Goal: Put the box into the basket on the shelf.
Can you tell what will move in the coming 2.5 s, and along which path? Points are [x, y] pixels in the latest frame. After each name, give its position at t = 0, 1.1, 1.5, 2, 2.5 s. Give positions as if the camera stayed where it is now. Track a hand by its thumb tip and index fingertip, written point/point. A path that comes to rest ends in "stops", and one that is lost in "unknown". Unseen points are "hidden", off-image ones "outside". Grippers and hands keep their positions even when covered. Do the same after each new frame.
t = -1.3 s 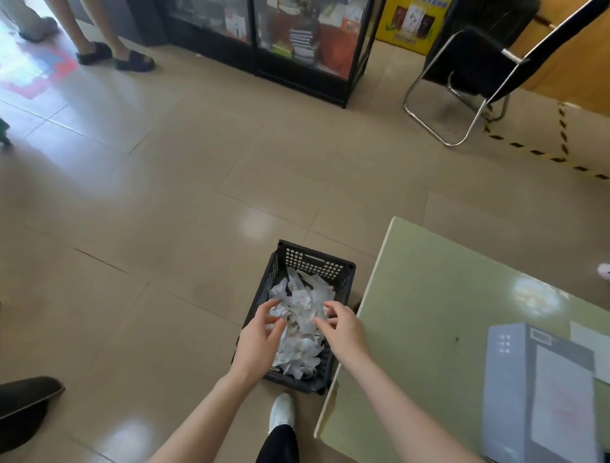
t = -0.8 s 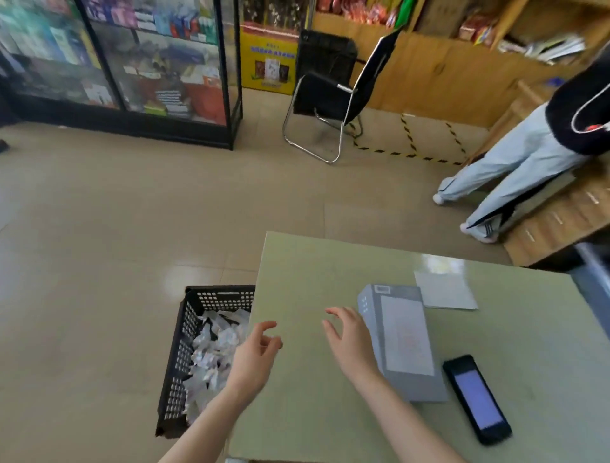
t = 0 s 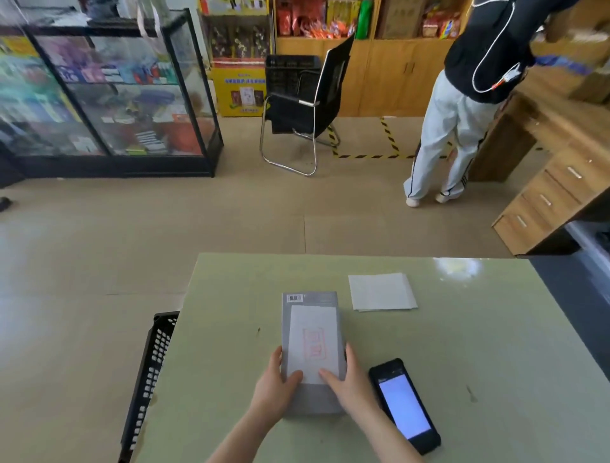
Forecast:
gray box with white label: [313, 351] [378, 400] outside hidden hidden
left hand: [297, 372]/[280, 346] [335, 431]/[331, 360] unknown
right hand: [320, 369]/[345, 341] outside/[434, 449] unknown

